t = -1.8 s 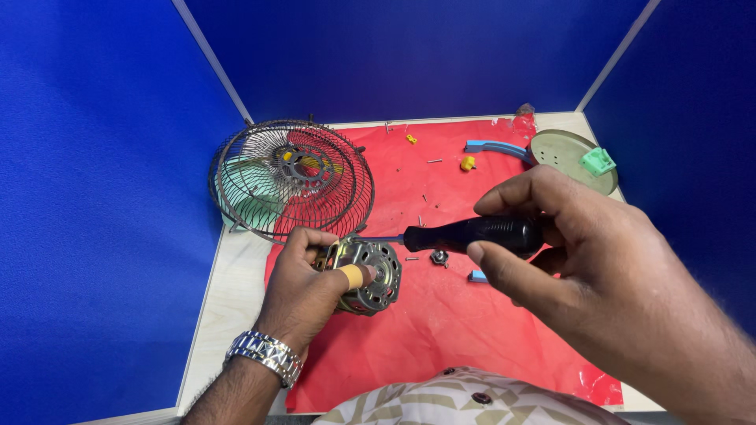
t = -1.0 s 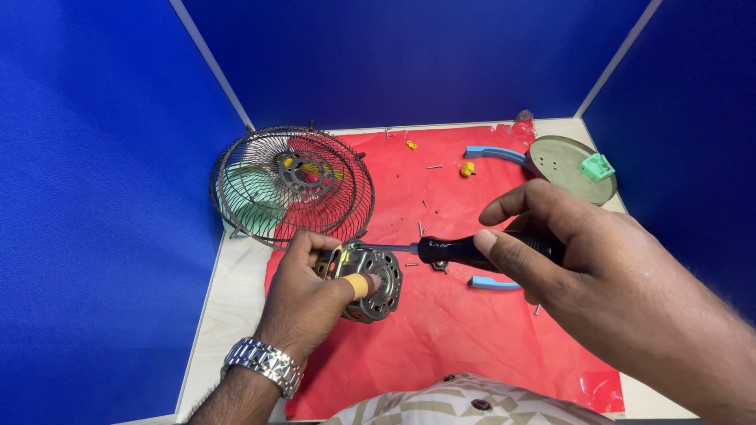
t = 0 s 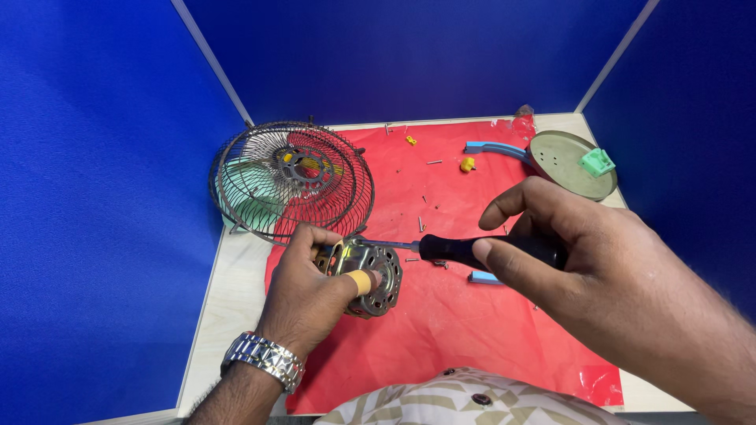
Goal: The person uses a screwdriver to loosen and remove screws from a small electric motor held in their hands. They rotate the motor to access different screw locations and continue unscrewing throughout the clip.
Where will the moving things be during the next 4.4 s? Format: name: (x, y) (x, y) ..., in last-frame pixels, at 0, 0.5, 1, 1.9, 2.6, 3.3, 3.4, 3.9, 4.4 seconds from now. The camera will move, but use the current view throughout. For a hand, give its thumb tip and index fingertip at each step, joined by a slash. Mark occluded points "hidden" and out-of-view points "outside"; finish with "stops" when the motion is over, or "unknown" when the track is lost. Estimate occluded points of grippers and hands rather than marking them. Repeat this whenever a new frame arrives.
black-handled screwdriver: (463, 250) (463, 255) (461, 257) (465, 243) (459, 258) (458, 264) (459, 265) (461, 267) (460, 271)
right hand: (486, 256)/(495, 231) (489, 281)/(495, 240) (477, 287)/(486, 239) (490, 257)/(504, 229) (478, 296)/(497, 256) (472, 292)/(480, 255) (487, 286)/(495, 265) (486, 296)/(495, 267) (485, 304)/(490, 272)

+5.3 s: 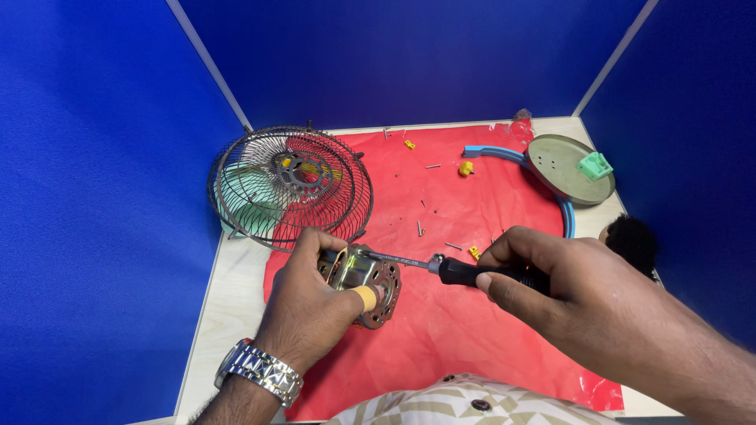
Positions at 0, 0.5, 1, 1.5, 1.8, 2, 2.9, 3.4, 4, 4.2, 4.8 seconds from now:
black-handled screwdriver: (463, 274) (463, 276) (462, 282) (463, 284) (465, 281) (467, 279) (470, 289) (478, 292) (472, 283) (472, 285) (476, 291)
left hand: (375, 294)/(345, 256) (381, 291)/(345, 256) (379, 291)/(346, 255) (386, 289)/(348, 247) (384, 292)/(348, 246) (380, 299)/(348, 249) (388, 296)/(360, 250) (385, 299)/(362, 247) (394, 299)/(361, 250) (389, 301)/(361, 253) (393, 300)/(367, 254)
right hand: (484, 287)/(492, 284) (491, 309)/(496, 288) (484, 302)/(500, 302) (483, 298)/(497, 309) (485, 316)/(499, 290) (492, 306)/(504, 292) (494, 318)/(506, 304) (491, 303)/(503, 312) (494, 311)/(494, 292) (474, 296)/(487, 290) (482, 316)/(492, 296)

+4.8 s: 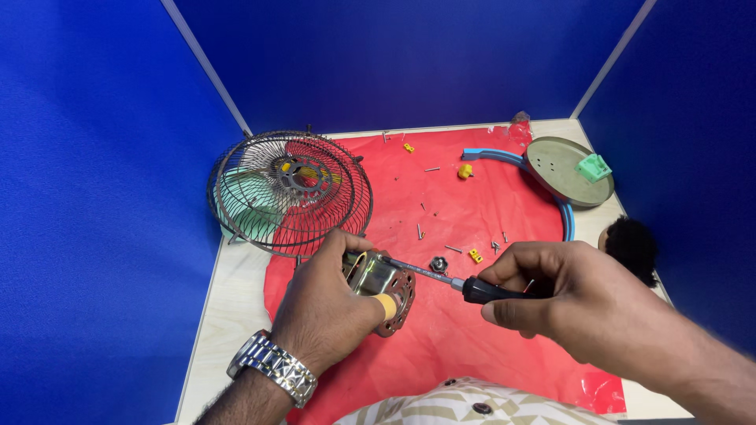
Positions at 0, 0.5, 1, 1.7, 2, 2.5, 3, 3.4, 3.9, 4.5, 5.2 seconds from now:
metal electric motor: (378, 290) (377, 292) (374, 286) (376, 288) (376, 287) (379, 285) (377, 282) (387, 275) (415, 286) stops
black-handled screwdriver: (478, 290) (479, 289) (473, 281) (476, 281) (475, 287) (476, 281) (474, 282) (488, 270) (462, 261) (447, 230) (401, 175)
black wire fan grille: (292, 191) (292, 191) (292, 191) (292, 191) (292, 191) (292, 191) (292, 191) (292, 191) (292, 191) (292, 191) (309, 157)
left hand: (396, 300)/(369, 254) (394, 306)/(369, 256) (388, 296)/(365, 245) (389, 301)/(365, 252) (389, 298)/(365, 252) (392, 295)/(366, 252) (393, 292)/(367, 250) (398, 284)/(371, 242) (425, 302)/(405, 261) (389, 248)/(385, 243) (365, 201)/(357, 167)
right hand: (485, 315)/(494, 296) (473, 301)/(476, 278) (486, 309)/(488, 280) (488, 306)/(493, 288) (478, 298)/(481, 295) (490, 309)/(489, 278) (483, 308)/(491, 293) (489, 286)/(499, 302) (447, 276)/(444, 274) (433, 250)/(437, 246) (388, 184)/(387, 181)

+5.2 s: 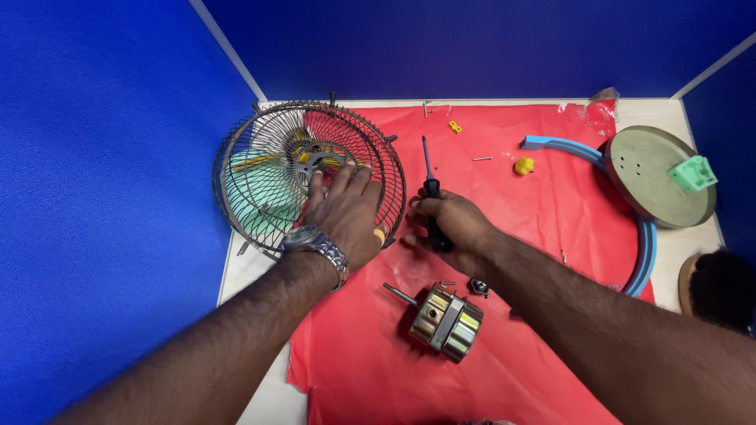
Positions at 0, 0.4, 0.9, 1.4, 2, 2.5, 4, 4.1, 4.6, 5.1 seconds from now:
metal electric motor: (445, 323) (445, 323) (445, 323) (445, 323) (445, 323) (445, 323) (445, 323) (445, 323) (445, 323) (422, 312)
black-handled screwdriver: (432, 194) (412, 191) (414, 185) (417, 186) (436, 192) (509, 207) (500, 349) (487, 371) (470, 380) (463, 373)
black wire fan grille: (312, 181) (303, 159) (288, 192) (289, 208) (281, 220) (274, 237) stops
small silver screw: hidden hidden hidden hidden hidden hidden (455, 348) (449, 375) hidden hidden
left hand: (384, 229)/(376, 180) (370, 170)/(358, 156) (323, 91)/(315, 102) (327, 112)/(318, 111) (320, 128)/(310, 120) (365, 141)/(366, 148) (413, 360)/(414, 352) (408, 366)/(412, 351) (383, 365)/(386, 360) (390, 362)/(386, 359)
right hand: (415, 206)/(413, 198) (397, 202)/(392, 199) (399, 198)/(393, 190) (402, 195)/(396, 194) (421, 202)/(413, 198) (491, 221)/(488, 227) (467, 365)/(466, 370) (455, 390)/(461, 395) (443, 401)/(452, 403) (435, 393)/(446, 392)

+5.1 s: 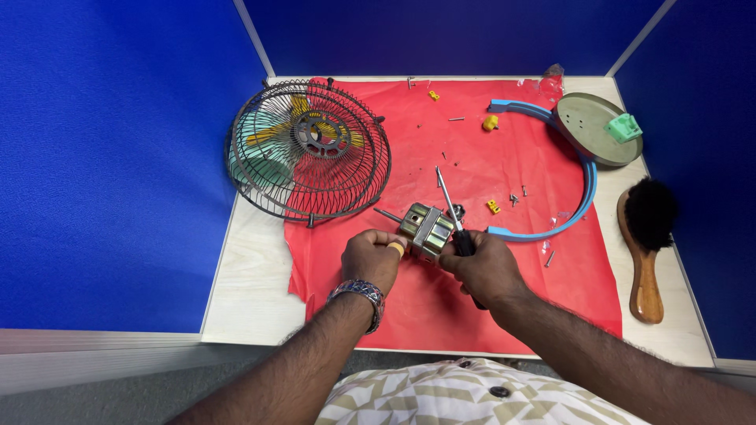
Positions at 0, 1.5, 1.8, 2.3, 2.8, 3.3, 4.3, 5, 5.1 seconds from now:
metal electric motor: (425, 231) (417, 178) (431, 151) (433, 150) (441, 184) (441, 190) (460, 181) (477, 153) (479, 150)
black-handled screwdriver: (462, 241) (463, 138) (473, 114) (466, 134) (453, 137) (451, 140) (518, 176) (535, 173) (542, 168)
left hand: (401, 245)/(397, 246) (391, 179)/(414, 176) (403, 155)/(443, 138) (409, 150)/(453, 127) (415, 164)/(462, 140) (419, 161)/(458, 138) (409, 147)/(421, 152) (451, 113)/(448, 114) (454, 105)/(446, 104)
right hand: (440, 259)/(449, 260) (435, 182)/(426, 167) (436, 160)/(434, 158) (436, 178)/(441, 165) (448, 177)/(461, 149) (442, 188)/(448, 169) (480, 160)/(480, 165) (509, 146)/(503, 147) (507, 138)/(504, 132)

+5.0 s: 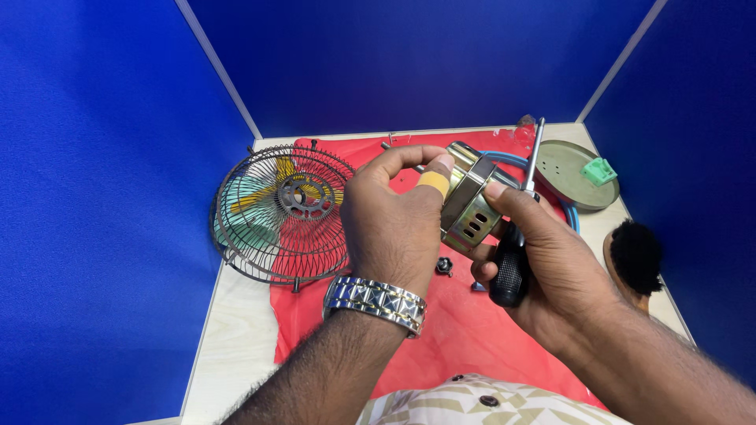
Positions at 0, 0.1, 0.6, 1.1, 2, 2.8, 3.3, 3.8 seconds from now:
metal electric motor: (469, 199) (471, 196) (480, 184) (480, 180) (481, 182) (477, 194) (482, 189) (484, 185)
black-handled screwdriver: (521, 215) (526, 210) (540, 192) (547, 187) (543, 188) (542, 201) (545, 194) (550, 191)
right hand: (495, 191)/(491, 193) (493, 184)/(491, 180) (498, 181)/(506, 171) (497, 180)/(512, 163) (490, 187)/(510, 166) (496, 196)/(513, 181) (497, 194)/(515, 178) (501, 187)/(521, 166)

